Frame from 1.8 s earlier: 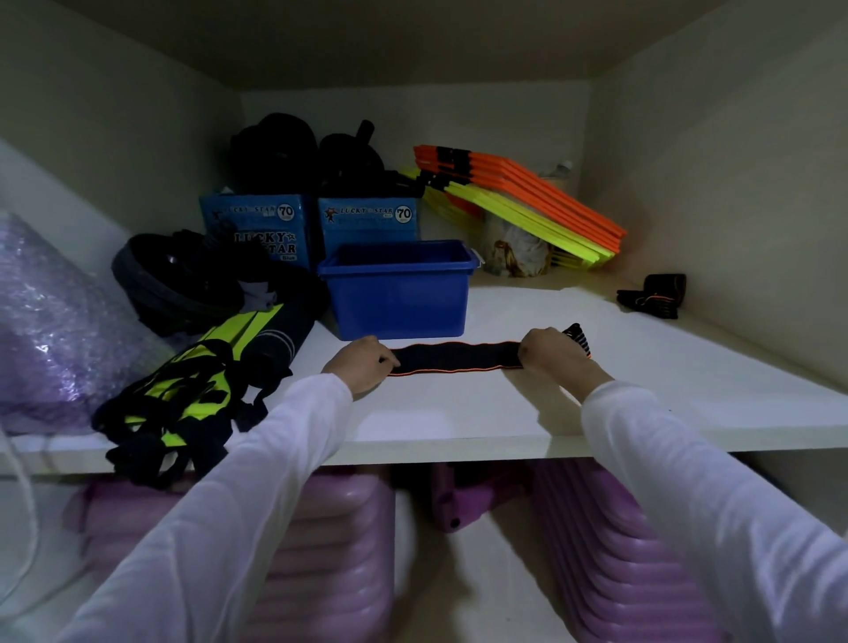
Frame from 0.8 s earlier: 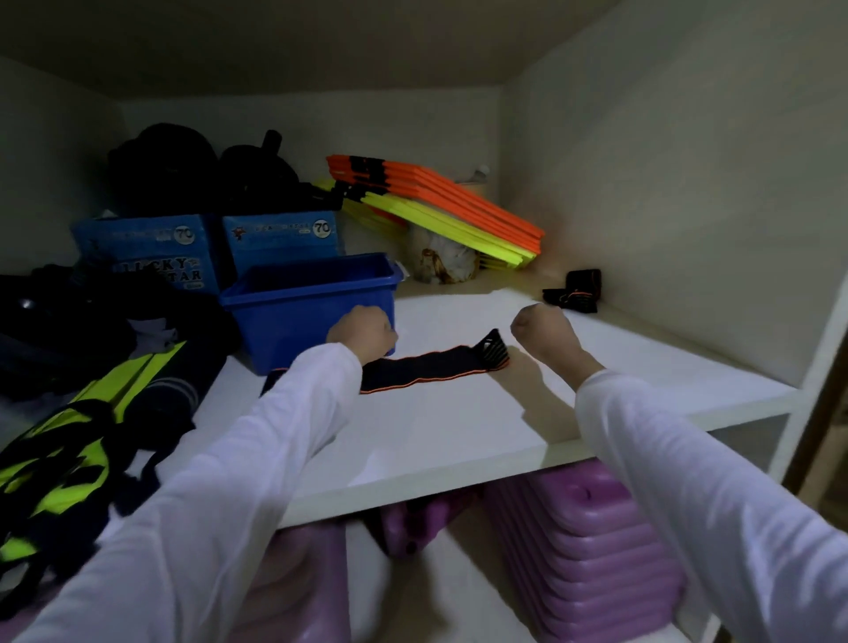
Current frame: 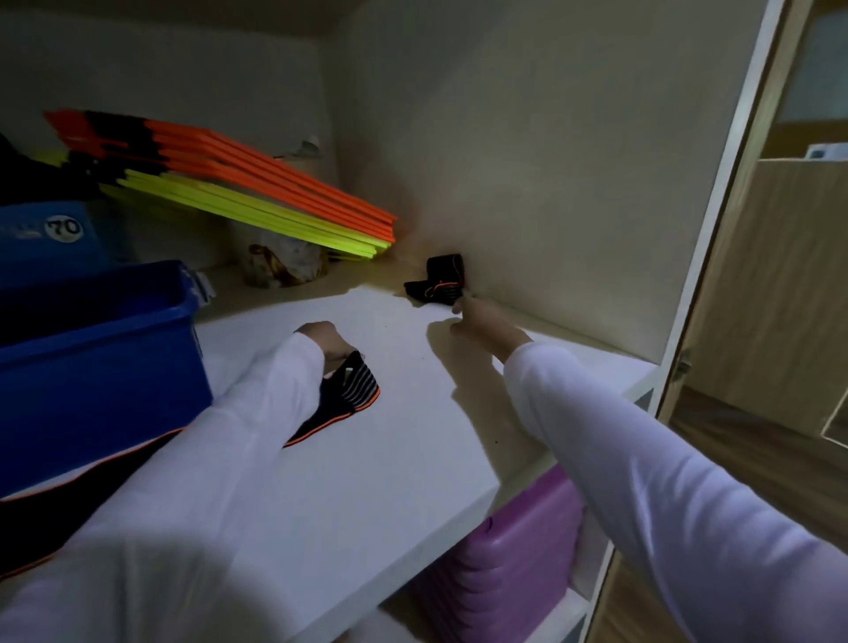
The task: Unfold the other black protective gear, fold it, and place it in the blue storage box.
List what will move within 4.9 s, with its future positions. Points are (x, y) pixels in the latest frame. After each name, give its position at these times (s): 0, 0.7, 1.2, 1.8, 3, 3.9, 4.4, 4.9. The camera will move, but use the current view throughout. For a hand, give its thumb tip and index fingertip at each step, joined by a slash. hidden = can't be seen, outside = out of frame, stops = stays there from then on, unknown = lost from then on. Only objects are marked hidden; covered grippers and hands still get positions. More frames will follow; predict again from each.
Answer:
black wrap with orange edges: (439, 281) (435, 274) (441, 282) (507, 328) (286, 474) (128, 474) (94, 476) (128, 461)
left hand: (362, 359)/(335, 366) (358, 361)/(331, 351) (357, 359)/(332, 354) (360, 333)/(346, 325) (193, 416)/(195, 390) outside outside outside
right hand: (455, 321)/(457, 310) (421, 306)/(428, 272) (420, 312)/(433, 307) (437, 354)/(447, 343) (215, 427)/(228, 398) (270, 404)/(253, 412) (333, 379)/(286, 383) (303, 370)/(297, 349)

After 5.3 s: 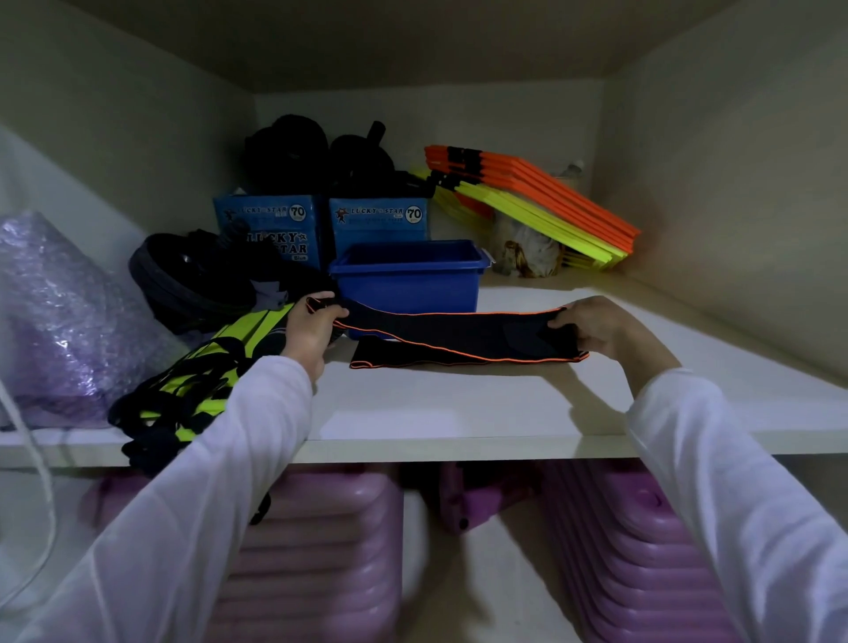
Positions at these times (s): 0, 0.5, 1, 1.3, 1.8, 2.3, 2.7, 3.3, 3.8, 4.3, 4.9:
black wrap with orange edges: (453, 333) (495, 358) (586, 369) (632, 381) (611, 403) (619, 401) (588, 385) (469, 388) (459, 392) (468, 328) (463, 347)
left hand: (345, 309)/(337, 291) (418, 291)/(407, 277) (601, 267)/(588, 258) (692, 304)/(684, 280) (661, 331)/(658, 295) (613, 426)/(618, 422) (523, 415)/(517, 410) (360, 389)/(371, 383) (350, 388)/(326, 368) (356, 319)/(354, 300) (371, 335)/(351, 323)
right hand: (550, 328)/(555, 322) (608, 347)/(605, 348) (672, 418)/(643, 396) (666, 445)/(643, 418) (639, 403)/(642, 403) (620, 371)/(628, 364) (666, 330)/(677, 322) (585, 376)/(606, 376) (562, 384)/(581, 377) (573, 322)/(590, 316) (572, 316)/(576, 317)

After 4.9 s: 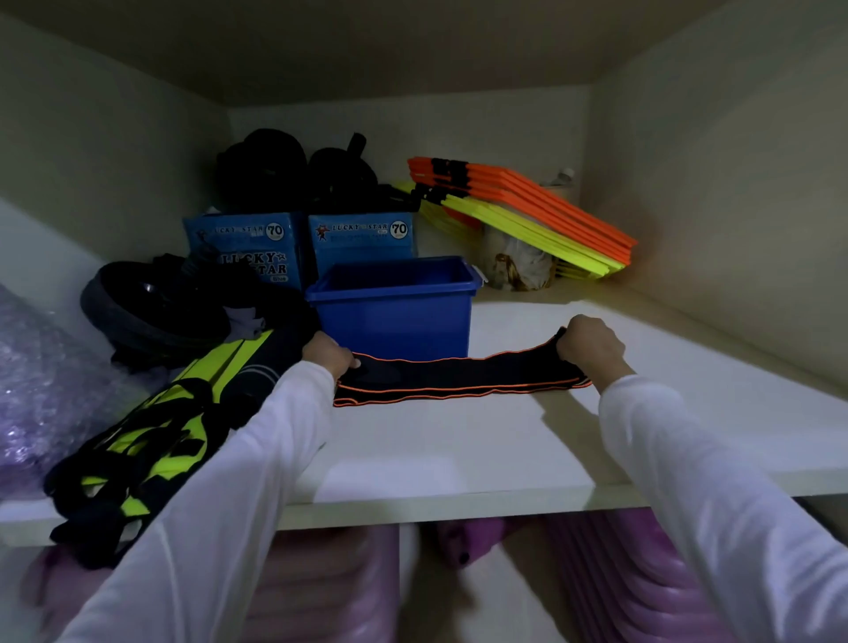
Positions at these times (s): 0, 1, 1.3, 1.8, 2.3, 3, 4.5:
black wrap with orange edges: (457, 394) (457, 394) (473, 394) (537, 380) (577, 365) stops
black wrap with orange edges: (457, 375) (458, 376) (468, 377) (524, 369) (563, 361) (564, 360) (572, 369)
left hand: (356, 365)/(334, 353) (354, 378)/(354, 380) (365, 381)/(363, 378) (475, 391)/(460, 387) (530, 387)/(506, 387) (528, 392)/(527, 385) (562, 372)/(558, 365)
right hand: (574, 338)/(578, 338) (555, 347)/(556, 316) (494, 384)/(489, 379) (552, 366)/(550, 371) (555, 400)/(575, 416) (552, 415)/(549, 400) (576, 376)/(584, 355)

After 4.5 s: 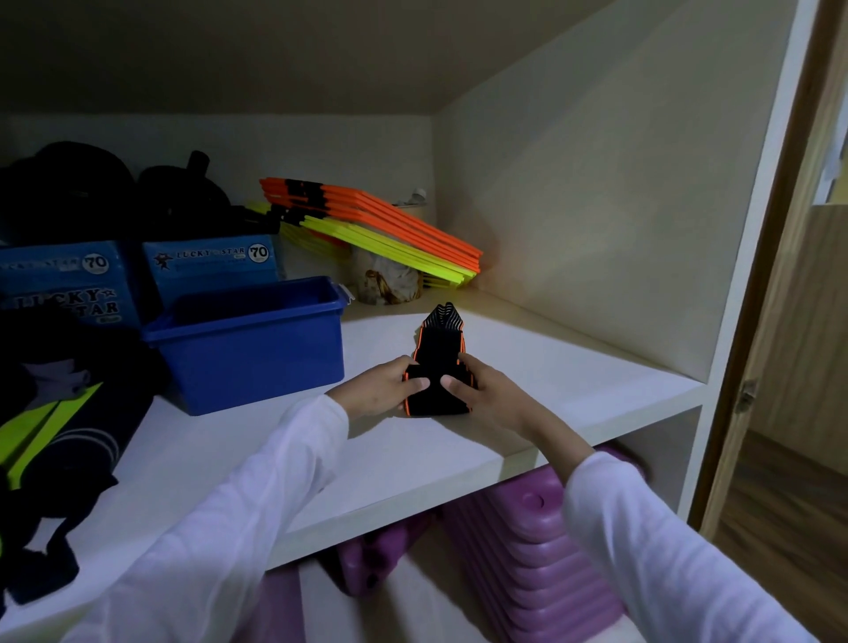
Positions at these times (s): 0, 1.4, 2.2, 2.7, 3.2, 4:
left hand: (428, 375)/(426, 369) (431, 380)/(429, 387) (426, 380)/(433, 383) (444, 385)/(439, 386) (449, 388)/(444, 392) (461, 373)/(450, 370)
right hand: (440, 377)/(446, 356) (457, 376)/(480, 384) (463, 376)/(449, 375) (447, 417)/(442, 385) (462, 407)/(447, 382) (470, 418)/(451, 395)

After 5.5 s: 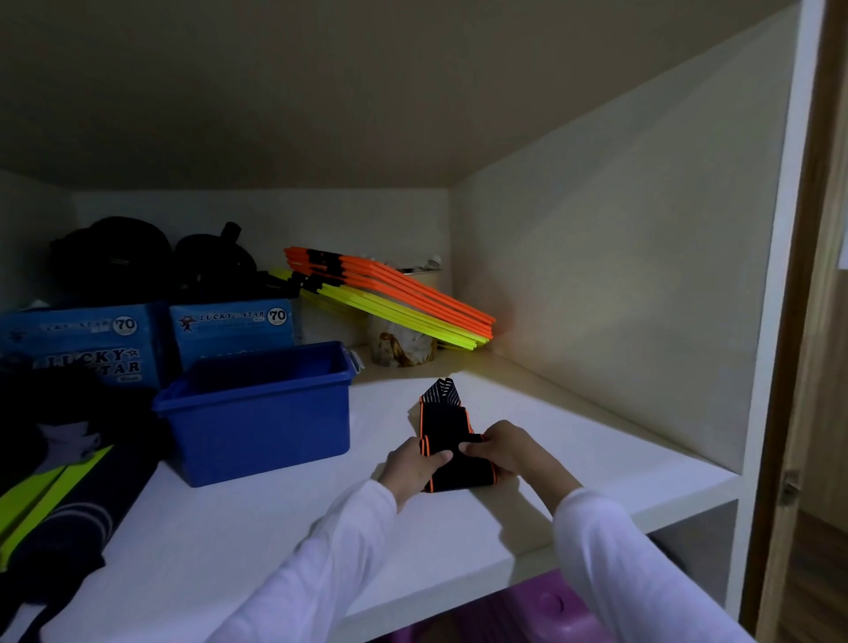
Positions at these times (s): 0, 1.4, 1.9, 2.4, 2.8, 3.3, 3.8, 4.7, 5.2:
black wrap with orange edges: (449, 437) (447, 442) (449, 453) (448, 462) (440, 458) (449, 446) (451, 461) (358, 382) (310, 327)
black wrap with orange edges: (450, 441) (449, 446) (452, 457) (450, 466) (442, 463) (451, 449) (453, 462) (361, 380) (313, 327)
left hand: (456, 451)/(438, 459) (439, 471)/(435, 476) (437, 451)/(426, 466) (434, 454)/(418, 467) (428, 448)/(416, 464) (441, 423)/(440, 447) (451, 445)/(455, 448) (352, 379)/(344, 364) (243, 325)/(246, 330)
right hand: (461, 446)/(487, 462) (460, 461)/(466, 460) (455, 442)/(466, 460) (460, 443)/(485, 453) (436, 502)/(443, 455) (441, 460)/(450, 446) (447, 436)/(465, 457) (359, 351)/(349, 362) (310, 318)/(316, 318)

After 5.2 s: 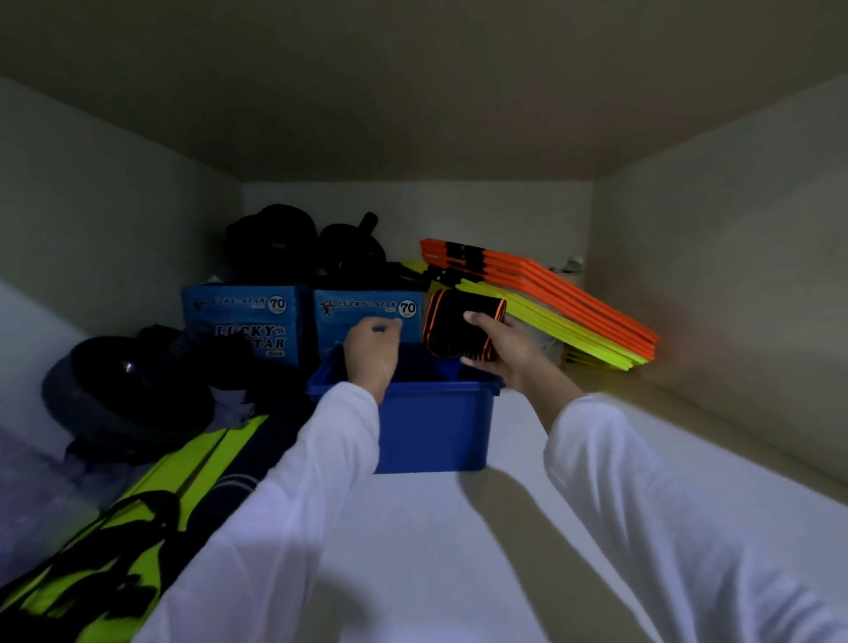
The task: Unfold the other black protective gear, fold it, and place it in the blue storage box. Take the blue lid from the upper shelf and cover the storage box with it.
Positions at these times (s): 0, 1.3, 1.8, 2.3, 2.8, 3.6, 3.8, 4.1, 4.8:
blue plastic storage box: (417, 411) (417, 411) (417, 411) (401, 405) (397, 405) hidden hidden hidden hidden
left hand: (395, 317)/(394, 322) (323, 355)/(318, 350) (322, 354)/(319, 352) (323, 356)/(321, 352) (325, 349)/(321, 355) outside outside unknown
right hand: (463, 316)/(467, 316) (447, 382)/(453, 385) (451, 372)/(454, 375) (450, 378)/(458, 375) (440, 341)/(448, 363) outside/(696, 26) outside outside outside

